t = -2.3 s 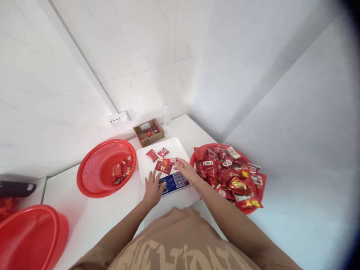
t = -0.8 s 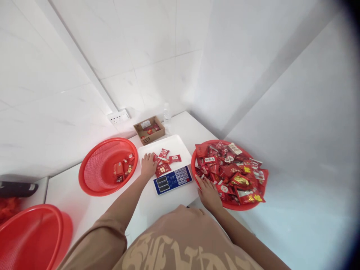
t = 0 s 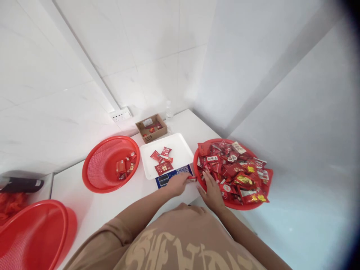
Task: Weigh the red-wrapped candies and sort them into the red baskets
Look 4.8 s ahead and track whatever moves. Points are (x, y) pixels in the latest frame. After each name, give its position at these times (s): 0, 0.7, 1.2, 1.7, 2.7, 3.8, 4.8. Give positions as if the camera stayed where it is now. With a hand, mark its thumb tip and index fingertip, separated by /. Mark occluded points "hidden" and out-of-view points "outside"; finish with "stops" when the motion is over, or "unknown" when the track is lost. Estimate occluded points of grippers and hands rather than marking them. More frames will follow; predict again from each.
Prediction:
red candy with white label: (191, 178) (189, 188) (179, 187) (176, 184) (176, 187) (179, 186) (179, 187)
left hand: (187, 179)/(192, 176) (193, 188)/(190, 191) (182, 185)/(180, 189) (179, 182)/(178, 187) (178, 185)/(177, 190) (182, 185)/(181, 189) (183, 185)/(182, 188)
right hand: (199, 185)/(201, 171) (199, 182)/(198, 185) (200, 173)/(197, 169) (209, 175)/(205, 175) unknown

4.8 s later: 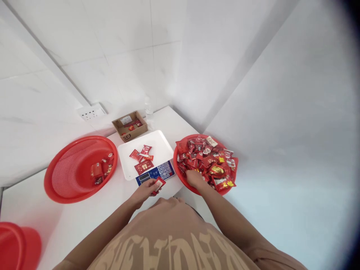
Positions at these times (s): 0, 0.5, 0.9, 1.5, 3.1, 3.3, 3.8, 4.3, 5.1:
red plastic mesh basket: (82, 169) (82, 169) (82, 169) (82, 169) (61, 265) outside hidden hidden hidden
red plastic mesh basket: (10, 248) (10, 248) (10, 248) (10, 248) (10, 248) (1, 208) (55, 181) (82, 170) (82, 170)
red candy with white label: (159, 184) (157, 186) (156, 185) (169, 180) hidden hidden hidden hidden hidden
dark red packet with gold characters: (144, 167) (144, 167) (144, 167) (144, 167) (144, 167) (144, 167) (144, 167) (143, 168) (88, 174)
left hand: (162, 182)/(161, 186) (160, 184)/(160, 187) (159, 183)/(158, 187) (173, 181)/(172, 179) (27, 249)/(31, 230) (32, 242)/(47, 218) (96, 185)/(96, 177) (141, 170)/(139, 159) (116, 168)/(113, 163)
right hand: (188, 176)/(187, 176) (186, 172)/(184, 172) (191, 170)/(188, 168) (198, 161)/(202, 153) (179, 172)/(177, 166) (178, 172)/(176, 166) (179, 171)/(177, 166) (179, 174)/(180, 167) (177, 176)/(177, 168)

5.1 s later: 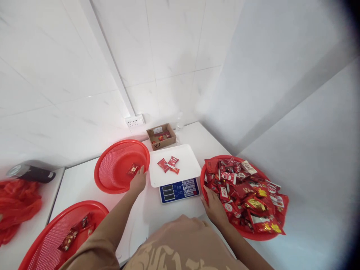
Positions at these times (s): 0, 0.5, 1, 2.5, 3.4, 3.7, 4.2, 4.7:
red plastic mesh basket: (122, 166) (122, 166) (122, 166) (115, 170) stops
small red wrapped candy: (163, 165) (164, 164) (135, 162) (135, 174) stops
small dark red candy: hidden hidden hidden hidden hidden hidden (185, 174) (176, 153)
plain red wrapped candy: hidden hidden hidden hidden (216, 184) (203, 180) (168, 184) (180, 190)
left hand: (145, 172)/(143, 166) (168, 171)/(167, 161) (143, 162)/(143, 156) (141, 179)/(138, 173) (171, 189)/(171, 182) (191, 190)/(190, 184) (167, 180)/(167, 180) (182, 190)/(179, 189)
right hand: (203, 196)/(203, 186) (203, 196)/(203, 186) (203, 196)/(203, 186) (213, 192)/(213, 184) (219, 189)/(218, 181) (208, 188)/(207, 179) (183, 178)/(186, 166) (178, 185)/(180, 186)

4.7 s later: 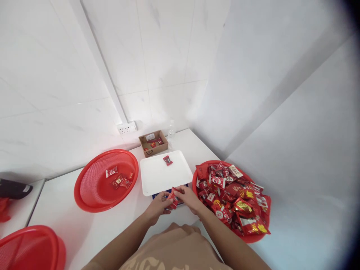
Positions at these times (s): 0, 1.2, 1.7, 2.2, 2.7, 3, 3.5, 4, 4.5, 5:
small dark red candy: (168, 160) (168, 160) (168, 160) (168, 160) (168, 160) (168, 160) (168, 160) (168, 162) (167, 167) (167, 167)
plain red wrapped candy: (173, 197) (160, 173) (160, 173) (160, 173) (160, 173) (160, 173) (158, 171) (158, 172) (160, 174) (160, 174)
small red and white candy: hidden hidden (209, 184) (183, 189) (169, 175) stops
small dark red candy: hidden hidden hidden (169, 194) (161, 192) (171, 182) (177, 182) stops
left hand: (175, 198)/(172, 197) (169, 193)/(167, 193) (176, 192)/(176, 192) (167, 187)/(165, 188) (163, 192)/(160, 189) (170, 185)/(166, 178) (176, 180)/(172, 169) (176, 174)/(173, 165) (166, 194)/(165, 184) (164, 197)/(164, 190)
right hand: (171, 192)/(173, 193) (206, 196)/(203, 193) (206, 182)/(203, 181) (179, 185)/(181, 181) (196, 194)/(192, 188) (202, 202)/(199, 197) (201, 203)/(198, 197) (201, 202)/(198, 196) (209, 203)/(206, 193) (212, 195)/(209, 191)

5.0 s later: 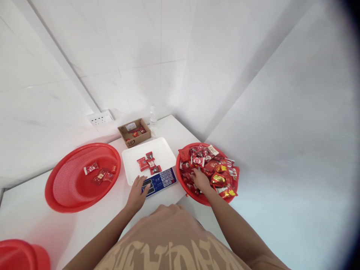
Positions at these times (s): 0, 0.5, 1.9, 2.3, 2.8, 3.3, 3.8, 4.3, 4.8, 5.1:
red candy with white logo: hidden hidden hidden hidden (195, 174) (194, 166) (163, 177) (160, 169) (161, 162) (163, 161)
left hand: (148, 184)/(148, 178) (151, 186)/(152, 180) (152, 191)/(153, 184) (151, 191)/(153, 185) (153, 190)/(155, 184) (155, 191)/(156, 185) (164, 179)/(163, 181) (156, 166)/(152, 161) (157, 177)/(158, 168) (162, 173)/(163, 163)
right hand: (193, 174)/(191, 171) (201, 167)/(202, 168) (186, 183)/(186, 179) (194, 174)/(192, 174) (197, 171)/(195, 171) (190, 166)/(189, 164) (164, 179)/(162, 173) (163, 176)/(162, 165) (174, 184)/(169, 178) (176, 184)/(170, 181)

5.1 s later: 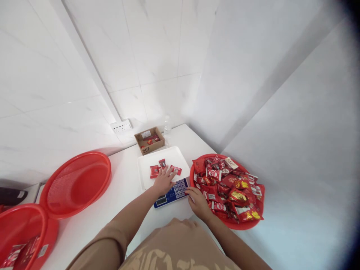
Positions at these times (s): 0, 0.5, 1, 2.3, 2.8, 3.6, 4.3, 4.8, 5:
small dark red candy: (162, 163) (162, 163) (162, 163) (162, 163) (162, 163) (162, 163) (162, 163) (157, 158) (155, 159)
red candy with white logo: (177, 170) (176, 170) (197, 184) hidden hidden hidden hidden hidden hidden
red packet with yellow emblem: hidden hidden hidden (216, 191) (191, 177) (170, 170) stops
left hand: (175, 183)/(176, 172) (171, 172)/(176, 170) (200, 188)/(199, 181) (162, 206)/(163, 203) (162, 206)/(162, 202) (163, 184)/(163, 173) (167, 177)/(163, 168) (158, 165)/(161, 165) (155, 167)/(158, 164)
right hand: (190, 196)/(184, 192) (204, 184)/(201, 179) (217, 176)/(218, 168) (217, 189)/(218, 192) (195, 175)/(196, 178) (186, 197)/(180, 193) (186, 198)/(180, 197) stops

